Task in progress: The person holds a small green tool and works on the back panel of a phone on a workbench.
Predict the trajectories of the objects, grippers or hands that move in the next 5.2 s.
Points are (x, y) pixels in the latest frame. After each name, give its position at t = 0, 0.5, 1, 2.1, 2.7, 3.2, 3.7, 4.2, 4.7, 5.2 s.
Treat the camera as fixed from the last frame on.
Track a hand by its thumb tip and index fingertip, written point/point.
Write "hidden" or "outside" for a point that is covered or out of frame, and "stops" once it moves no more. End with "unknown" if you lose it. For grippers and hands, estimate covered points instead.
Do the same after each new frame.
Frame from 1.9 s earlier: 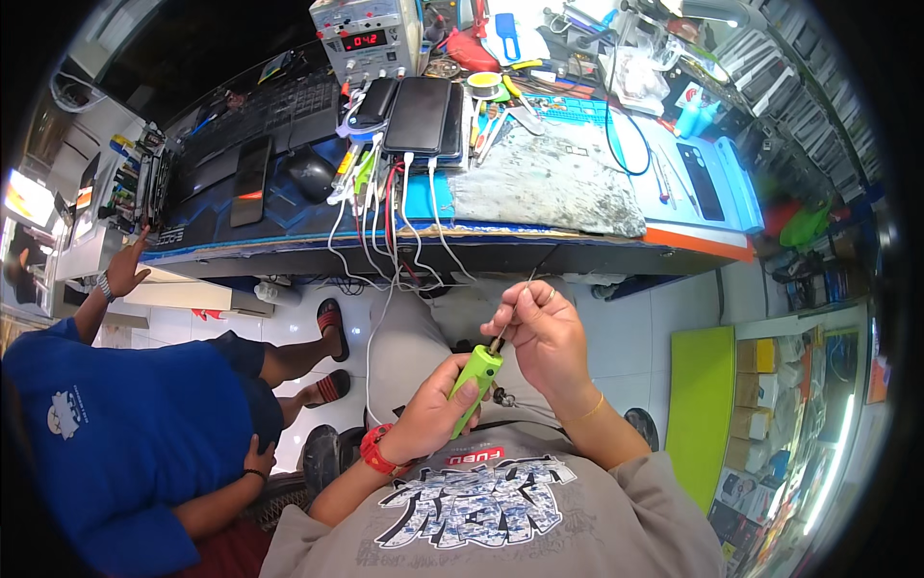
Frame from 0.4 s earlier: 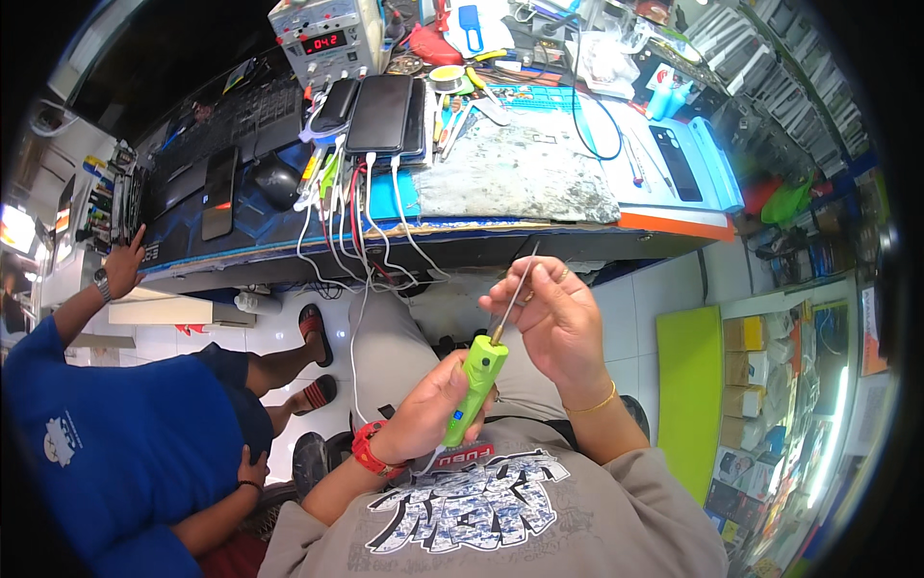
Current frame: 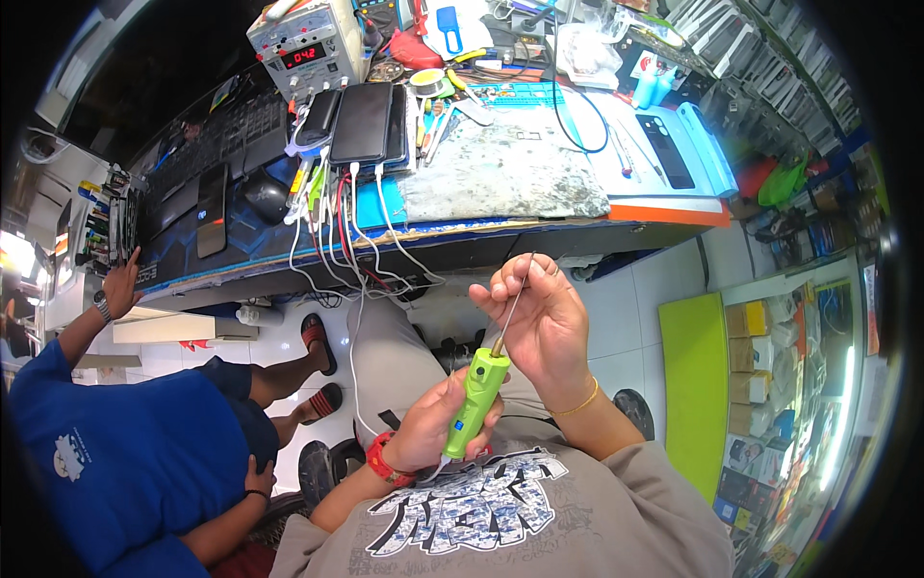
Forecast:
green rotary tool with metal tip: (478, 396) (482, 392) (483, 392) (432, 359) (417, 338) (368, 331) (394, 337) (396, 357) (409, 353) (413, 354)
white charging cable: (357, 397) (357, 397) (357, 397) (357, 397) (426, 437) (420, 426) (478, 375) (456, 371) stops
left hand: (449, 371)/(504, 378) (451, 366)/(510, 375) (455, 370)/(508, 373) (413, 358)/(444, 331) (384, 324)/(422, 312) (333, 325)/(366, 304) (376, 333)/(396, 302) (390, 350)/(399, 324) (407, 345)/(413, 323) (412, 348)/(414, 323)
right hand: (540, 262)/(524, 273) (544, 254)/(534, 261) (545, 257)/(528, 259) (565, 284)/(575, 278) (446, 407)/(445, 409) (442, 428)/(449, 441) (584, 347)/(601, 334) (659, 174)/(692, 167) (663, 168)/(672, 173) (671, 167)/(678, 171)

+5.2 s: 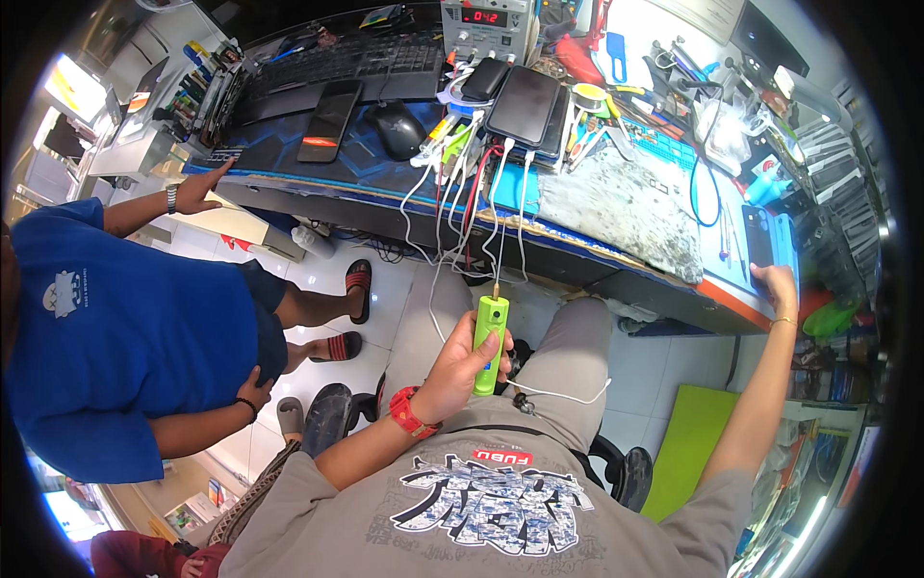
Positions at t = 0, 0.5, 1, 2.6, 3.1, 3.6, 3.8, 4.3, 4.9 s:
green rotary tool with metal tip: (489, 341) (491, 328) (571, 304) (597, 357) stops
dark phone back panel: (758, 243) (666, 255) (628, 230) (629, 221) stops
left hand: (494, 336)/(500, 313) (492, 319)/(503, 301) (580, 306)/(582, 290) (588, 251)/(595, 225) stops
right hand: (753, 268)/(757, 274) (663, 290)/(659, 291) (569, 344)/(594, 300) (608, 327)/(586, 337) (611, 326)/(591, 340) (610, 325)/(591, 342) (611, 325)/(591, 343) (612, 323)/(593, 344) (612, 324)/(589, 337)

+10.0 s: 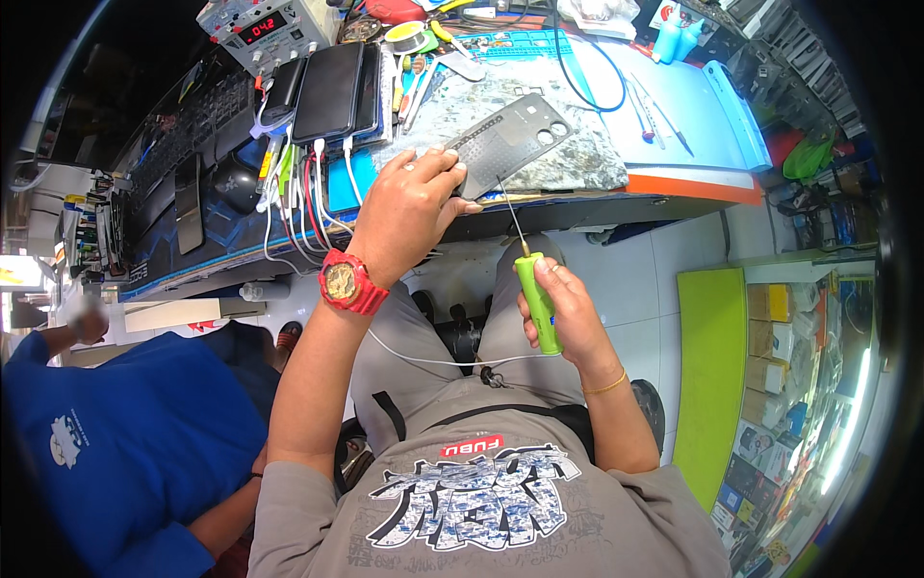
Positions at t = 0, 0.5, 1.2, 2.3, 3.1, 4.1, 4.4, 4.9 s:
green rotary tool with metal tip: (537, 301) (543, 298) (551, 294) (534, 320) stops
left hand: (468, 205)/(462, 173) (464, 203)/(462, 171) (467, 204)/(462, 171) (497, 205)/(494, 170) (496, 202)/(496, 172) (493, 197)/(495, 171) stops

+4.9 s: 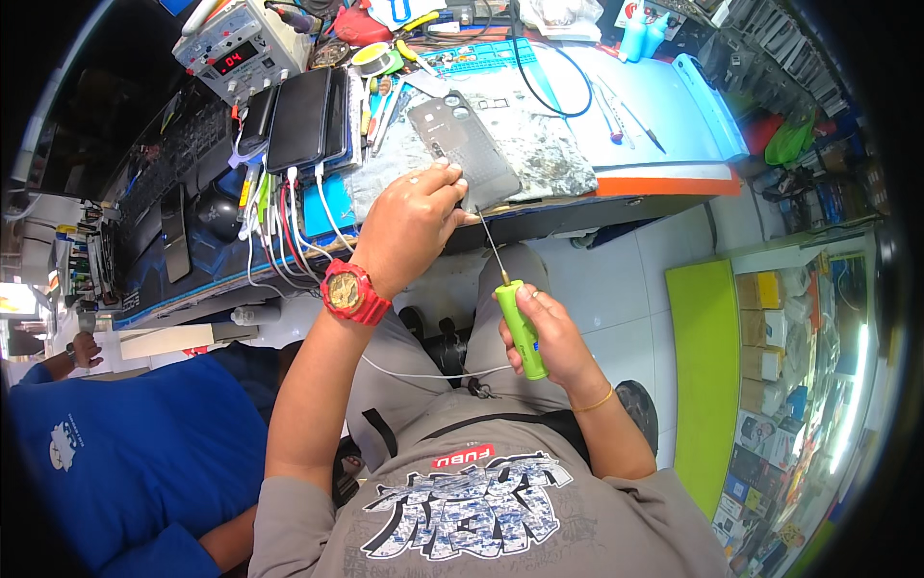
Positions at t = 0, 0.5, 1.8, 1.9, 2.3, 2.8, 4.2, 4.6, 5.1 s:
green rotary tool with metal tip: (518, 327) (527, 323) (546, 311) (546, 311) (545, 311) (540, 309) (536, 311) (529, 319) (528, 321)
right hand: (525, 285)/(496, 300) (536, 280)/(499, 294) (566, 333)/(532, 271) (566, 335)/(532, 272) (564, 336)/(531, 271) (558, 330)/(526, 266) (536, 277)/(519, 282) (528, 283)/(512, 295) (529, 283)/(512, 295)

